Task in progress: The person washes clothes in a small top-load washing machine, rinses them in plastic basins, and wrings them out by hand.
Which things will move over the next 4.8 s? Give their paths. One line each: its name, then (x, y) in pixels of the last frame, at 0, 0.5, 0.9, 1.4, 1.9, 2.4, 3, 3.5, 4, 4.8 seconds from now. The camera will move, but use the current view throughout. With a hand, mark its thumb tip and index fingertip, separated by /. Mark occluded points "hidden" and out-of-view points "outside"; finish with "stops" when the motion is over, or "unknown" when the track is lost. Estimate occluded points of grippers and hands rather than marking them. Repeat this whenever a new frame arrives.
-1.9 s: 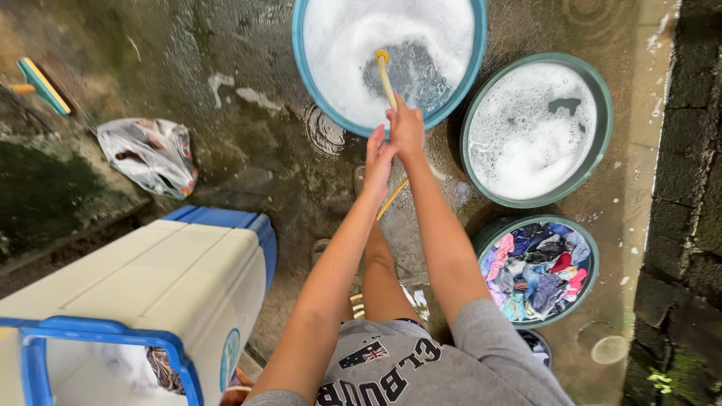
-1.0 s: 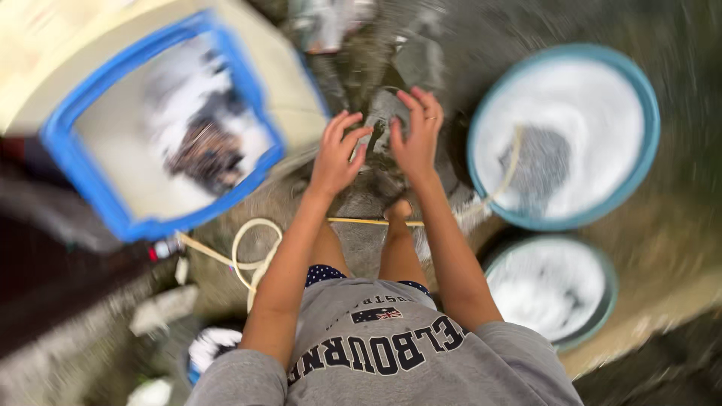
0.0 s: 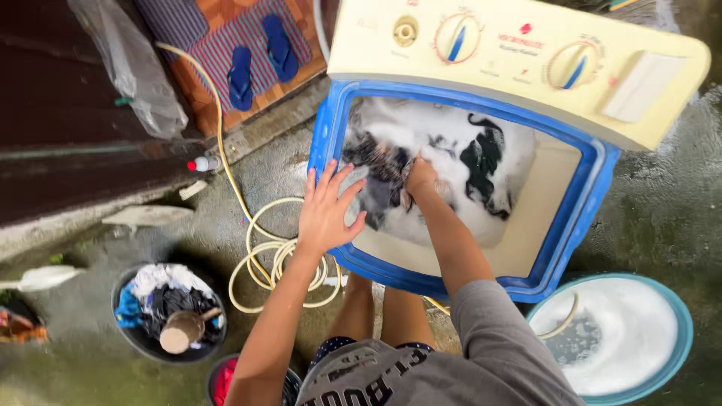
light gray garment: hidden hidden (430, 146) (549, 216) (518, 177) (465, 214) (496, 177) (448, 151) (410, 133) (535, 212)
left hand: (362, 214)/(362, 181) (362, 227)/(365, 196) (371, 222)/(371, 187) (456, 206)/(455, 179) (504, 176)/(503, 158) (450, 285)/(469, 213) (479, 163)/(486, 140) (417, 198)/(415, 154) (416, 231)/(416, 197) (439, 189)/(433, 168)
right hand: (407, 176)/(404, 153) (421, 138)/(433, 109) (419, 182)/(438, 172) (594, 294)/(639, 269) (560, 181)/(579, 186) (486, 222)/(507, 191) (478, 234)/(508, 222) (470, 173)/(470, 157) (424, 164)/(428, 163) (637, 250)/(661, 237)

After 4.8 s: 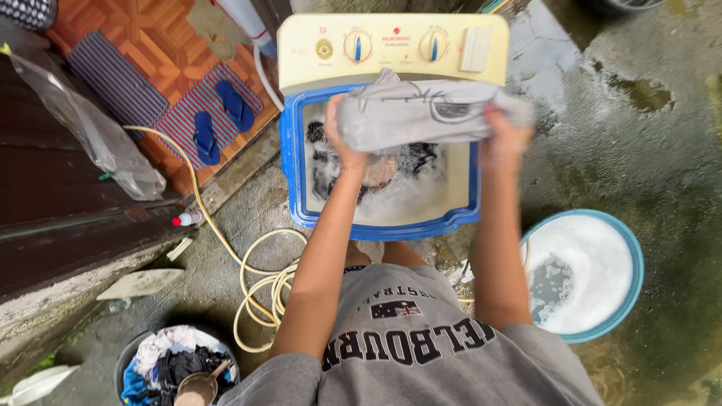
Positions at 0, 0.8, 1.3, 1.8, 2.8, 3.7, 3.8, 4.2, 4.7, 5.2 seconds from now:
light gray garment: (426, 113) (397, 114) (399, 99) (381, 90) (391, 143) (621, 271) (585, 277) stops
black garment with white stripe: (422, 156) (422, 156) (422, 156) (422, 156) (422, 156) (422, 156) (422, 156) (422, 156) (434, 139) (412, 150)
left hand: (361, 112)/(353, 99) (342, 165)/(375, 141) (372, 118)/(376, 84) (354, 91)/(347, 66) (380, 193)/(399, 188) (604, 265)/(595, 232) (590, 261)/(593, 236) (501, 170)/(509, 164) (356, 197)/(357, 184) (398, 184)/(390, 147)
right hand: (485, 108)/(496, 97) (402, 127)/(427, 105) (445, 108)/(421, 93) (453, 112)/(404, 87) (360, 126)/(371, 126) (646, 292)/(661, 286) (635, 282)/(650, 275) (540, 171)/(543, 159) (421, 160)/(426, 137) (417, 175)/(420, 159)

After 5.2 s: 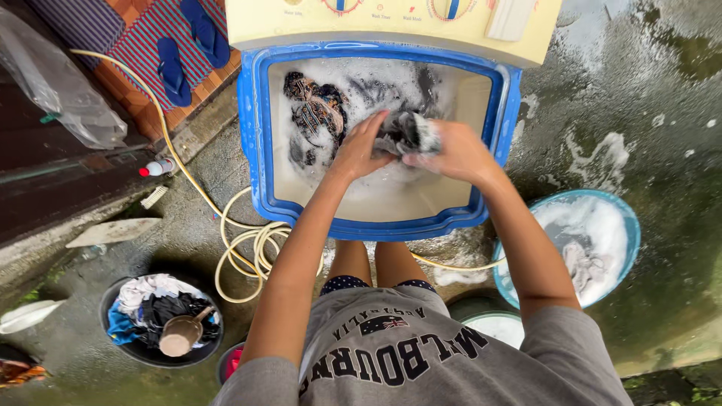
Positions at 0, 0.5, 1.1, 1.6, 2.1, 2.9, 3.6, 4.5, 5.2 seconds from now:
black garment with white stripe: (406, 134) (375, 162) (355, 108) (400, 154) (393, 145) (402, 154) (379, 162) (400, 166) (571, 240)
left hand: (390, 160)/(382, 113) (375, 143)/(355, 130) (361, 140)/(336, 110) (388, 188)/(388, 131) (393, 161)/(387, 141) (397, 162)/(376, 142) (372, 180)/(349, 162) (418, 169)/(421, 130) (514, 220)/(540, 214)
right hand: (410, 163)/(417, 139) (374, 148)/(382, 153) (369, 145)/(372, 117) (392, 174)/(407, 143) (386, 112)/(411, 119) (418, 127)/(398, 121) (408, 114)/(390, 129) (423, 165)/(401, 146) (573, 238)/(573, 217)

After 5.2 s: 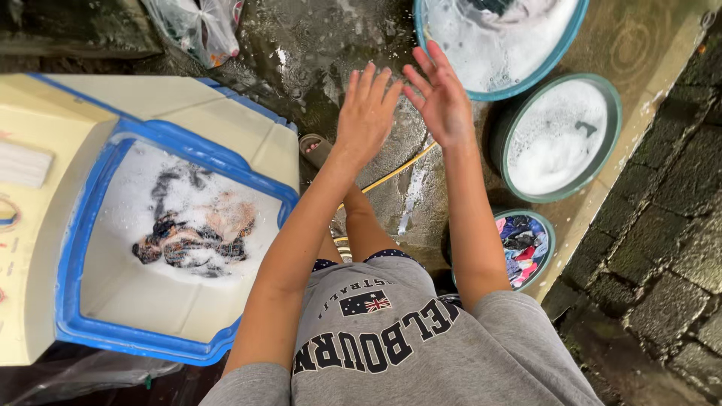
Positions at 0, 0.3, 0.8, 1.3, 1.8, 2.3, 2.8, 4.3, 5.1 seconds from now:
dark gray garment: (180, 180) (180, 180) (207, 128) (150, 269) (139, 259) (188, 139) (195, 134) (116, 312) (131, 229)
left hand: (386, 108)/(397, 81) (283, 144)/(281, 131) (206, 234)/(200, 226) (236, 202)/(199, 187) (195, 191)/(198, 177) (220, 155)/(221, 158) (234, 167)/(237, 165) (189, 240)/(89, 214) (93, 266)/(89, 244)
right hand: (443, 71)/(431, 46) (292, 120)/(294, 116) (234, 165)/(224, 132) (210, 241)/(222, 217) (199, 236)/(219, 227) (235, 134)/(214, 119) (222, 112)/(240, 111) (163, 287)/(110, 274) (146, 161)/(132, 145)

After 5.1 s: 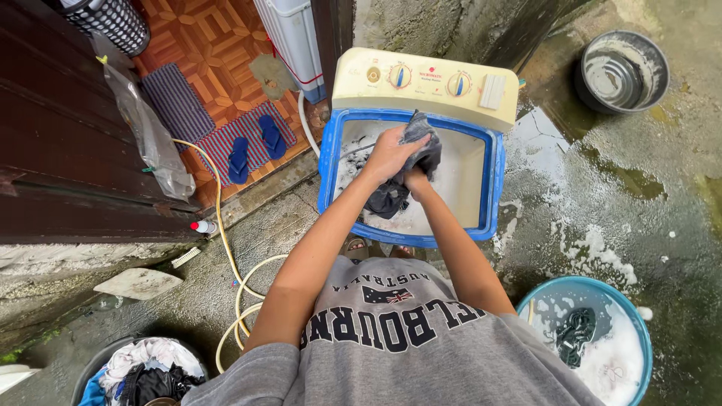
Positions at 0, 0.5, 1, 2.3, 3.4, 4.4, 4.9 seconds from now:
dark gray garment: (413, 156) (422, 132) (406, 151) (442, 183) (398, 207) (394, 175) (409, 213)
left hand: (429, 142)/(429, 139) (421, 143)/(427, 136) (362, 108)/(351, 108) (372, 190)/(361, 175) (355, 212)/(360, 203) (397, 205)/(405, 180) (378, 217)/(372, 189)
right hand: (402, 156)/(401, 147) (426, 114)/(410, 108) (476, 153)/(462, 139) (504, 173)/(531, 170) (424, 208)/(424, 187) (395, 212)/(403, 176) (387, 223)/(390, 213)

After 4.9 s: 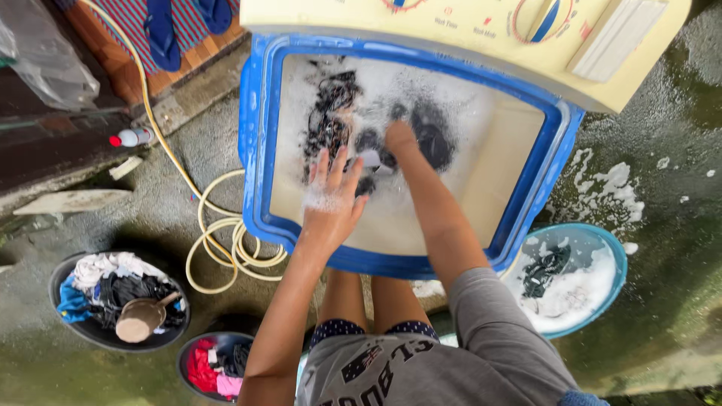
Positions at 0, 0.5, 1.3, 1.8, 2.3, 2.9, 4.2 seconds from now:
dark gray garment: (412, 138) (484, 274) (444, 210) (437, 220) (441, 238) (433, 212) (409, 203)
left hand: (365, 202)/(358, 160) (450, 223)/(441, 162) (425, 287)/(436, 231) (386, 191)/(409, 191) (417, 284)/(450, 269) (380, 288)/(405, 272) (426, 284)/(431, 285)
right hand: (381, 148)/(386, 134) outside/(530, 389) (457, 209)/(474, 195) (501, 271)/(494, 229) (419, 165)/(407, 167) (490, 242)/(473, 195) (403, 179)/(393, 176)

